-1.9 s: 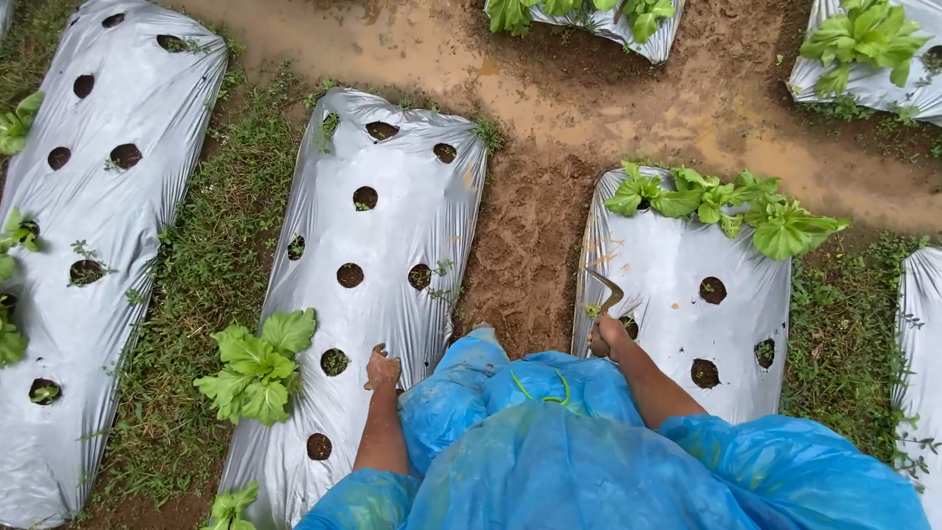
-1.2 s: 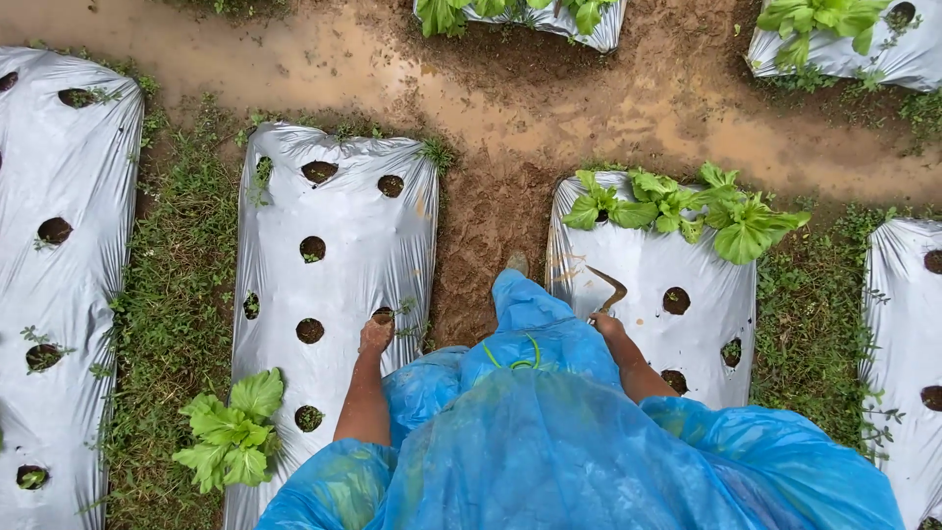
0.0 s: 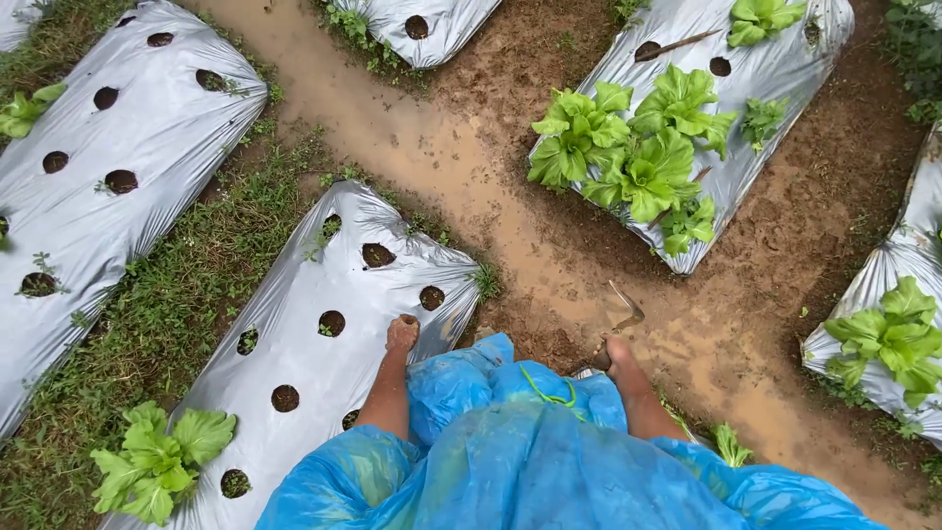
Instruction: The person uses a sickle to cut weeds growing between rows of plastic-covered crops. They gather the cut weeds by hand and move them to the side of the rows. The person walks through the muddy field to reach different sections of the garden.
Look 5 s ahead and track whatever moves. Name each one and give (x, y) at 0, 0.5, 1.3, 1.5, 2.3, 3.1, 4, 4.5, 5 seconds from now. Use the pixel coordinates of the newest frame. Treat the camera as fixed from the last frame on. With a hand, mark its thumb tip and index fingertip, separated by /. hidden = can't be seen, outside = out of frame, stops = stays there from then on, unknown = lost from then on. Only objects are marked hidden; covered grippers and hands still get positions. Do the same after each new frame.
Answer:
curved sickle with wooden handle: (626, 322) (633, 254) (654, 155) (657, 158) (658, 151) (661, 160) (668, 162) (662, 156) (644, 146)
left hand: (420, 318)/(418, 321) (427, 277)/(426, 278) (490, 200)/(482, 208) (491, 200)/(486, 205) (497, 201)/(495, 206) (504, 201)/(501, 206) (513, 196)/(508, 200) (503, 205)/(499, 212) (481, 192)/(478, 202)
right hand: (600, 335)/(598, 341) (606, 265)/(605, 272) (636, 180)/(636, 193) (644, 180)/(642, 192) (644, 174)/(644, 186) (644, 180)/(645, 193) (648, 181)/(649, 193) (648, 177)/(649, 189) (632, 169)/(631, 180)

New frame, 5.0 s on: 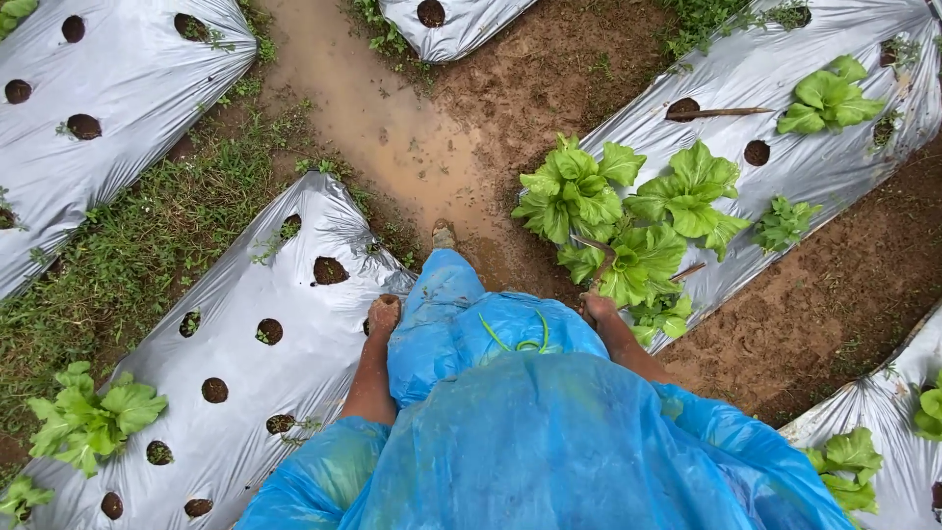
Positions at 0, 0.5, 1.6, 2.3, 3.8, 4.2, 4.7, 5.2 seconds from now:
curved sickle with wooden handle: (602, 269) (551, 194) (634, 15) (563, 6) (578, 7) (583, 9) (608, 15) (602, 30)
left hand: (400, 290)/(399, 293) (351, 196)/(351, 201) outside outside outside outside outside outside
right hand: (581, 291)/(577, 302) (531, 219)/(527, 230) (613, 24)/(609, 63) (575, 6)/(576, 22) (584, 8)/(591, 26) (595, 15)/(599, 22) (614, 14)/(627, 28) (615, 27)/(621, 34)

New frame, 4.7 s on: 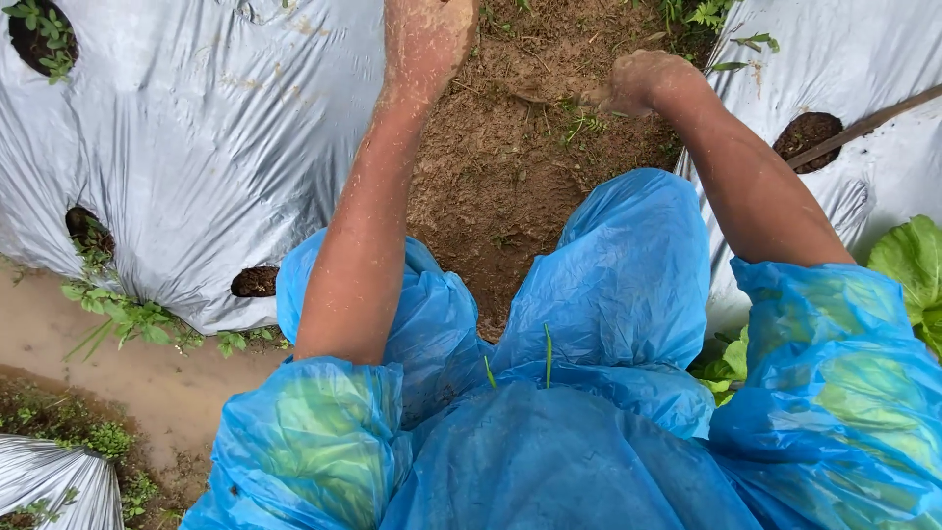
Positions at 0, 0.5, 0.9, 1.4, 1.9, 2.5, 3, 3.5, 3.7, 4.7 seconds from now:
curved sickle with wooden handle: (567, 103) (578, 147) (535, 126) (483, 100) (493, 74) (509, 53) (557, 22) (585, 50) (598, 32) outside
left hand: outside outside outside outside outside (432, 4)/outside (414, 1)/outside outside outside outside
right hand: (585, 102)/(623, 99) (608, 135)/(624, 131) (649, 67)/(682, 54) (510, 105)/(525, 97) (527, 83)/(541, 79) (541, 75)/(557, 64) (562, 53)/(559, 67) (607, 72)/(598, 88) (612, 63)/(609, 91) (550, 10)/(548, 20)

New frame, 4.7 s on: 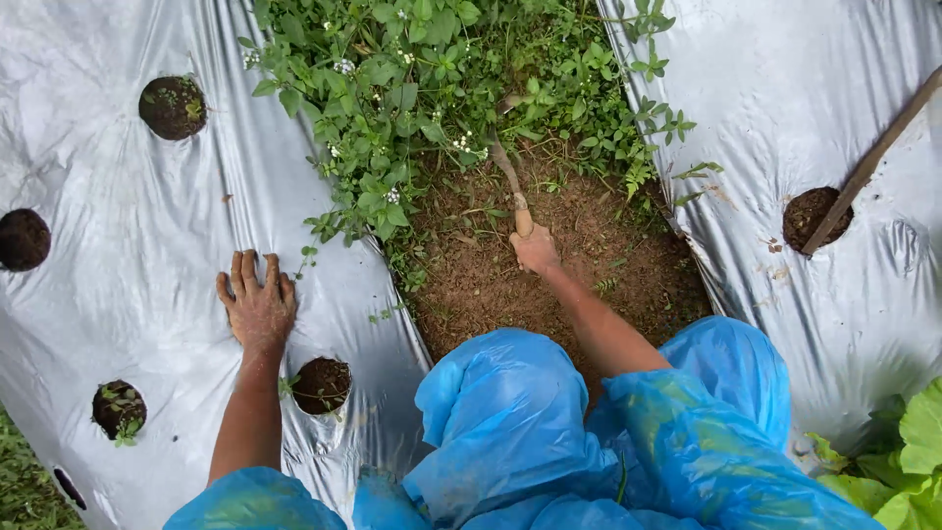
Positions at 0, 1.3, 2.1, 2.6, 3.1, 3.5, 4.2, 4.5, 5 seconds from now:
curved sickle with wooden handle: (514, 184) (602, 315) (696, 367) (859, 433) (767, 432) (771, 432) (800, 432) (816, 428) (836, 430)
left hand: (281, 270)/(271, 251) (291, 266)/(275, 250) (452, 308)/(469, 324) (867, 377)/(931, 380) (744, 397)/(814, 391) (736, 386)/(785, 394) (763, 351)/(827, 355) (779, 352)/(835, 342) (787, 345)/(845, 328)
right hand: (514, 234)/(517, 239) (565, 331)/(579, 333) (632, 383)/(650, 384) outside/(860, 468) (799, 516)/(811, 520) (796, 512)/(815, 516) (810, 516)/(832, 515) (824, 521)/(847, 520) (834, 515)/(854, 524)

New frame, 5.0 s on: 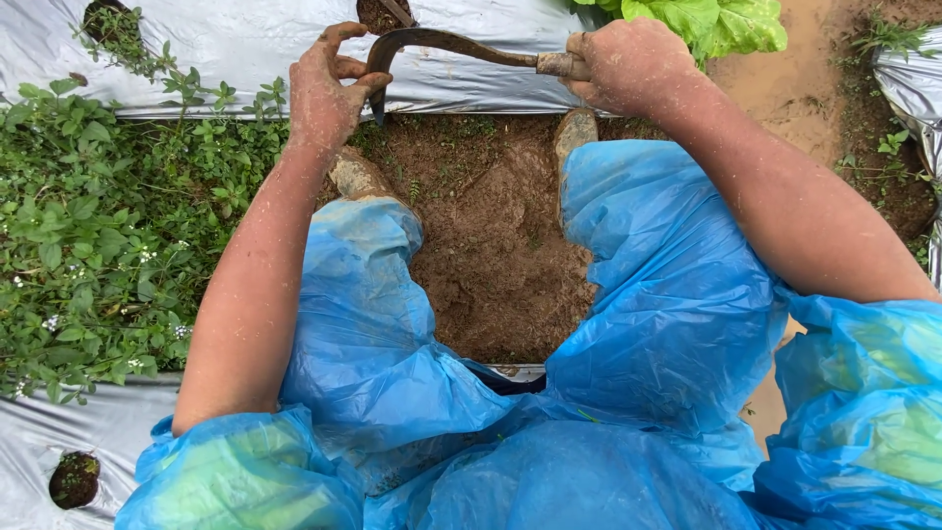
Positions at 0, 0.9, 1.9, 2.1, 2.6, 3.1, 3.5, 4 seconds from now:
curved sickle with wooden handle: (497, 56) (542, 14) (494, 51) (492, 52) (500, 46) (504, 47) (517, 35) (500, 25)
left hand: (386, 76)/(365, 31) (360, 50)/(346, 33) (311, 31)/(371, 43) (307, 32)/(375, 49) (310, 27)/(368, 47) (323, 25)/(367, 50) (315, 28)/(326, 42) (356, 67)/(353, 63)
right hand: (576, 80)/(591, 65) (579, 51)/(600, 42) (562, 63)/(590, 58) (562, 63)/(588, 58) (575, 66)/(593, 53) (569, 66)/(584, 46) (572, 73)/(594, 65) (534, 57)/(568, 55)

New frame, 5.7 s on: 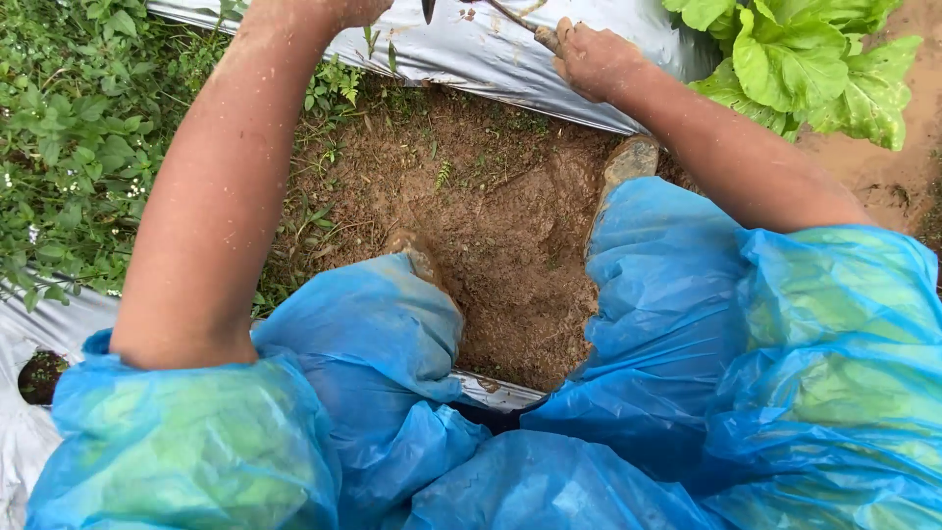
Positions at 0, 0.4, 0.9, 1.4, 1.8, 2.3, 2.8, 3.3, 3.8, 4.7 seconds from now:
curved sickle with wooden handle: (515, 18) (495, 40) (473, 82) (428, 111) (428, 133) (435, 149) (434, 144) (433, 150) (432, 152) (400, 157)
left hand: (404, 28)/(399, 3) (356, 116)/(367, 95) (381, 130)/(386, 122) (362, 125)/(368, 128) (361, 119)/(366, 122) (358, 123)/(360, 124) (383, 129)/(368, 114) (368, 127)/(370, 128) (365, 127)/(369, 129) (334, 150)/(338, 112)
right hand: (550, 59)/(563, 19) (532, 98)/(542, 86) (506, 131)/(522, 121) (450, 164)/(463, 155) (435, 182)/(447, 177) (439, 199)/(456, 191) (441, 195)/(454, 187) (440, 200)/(456, 194) (436, 206)/(454, 197) (384, 207)/(392, 211)

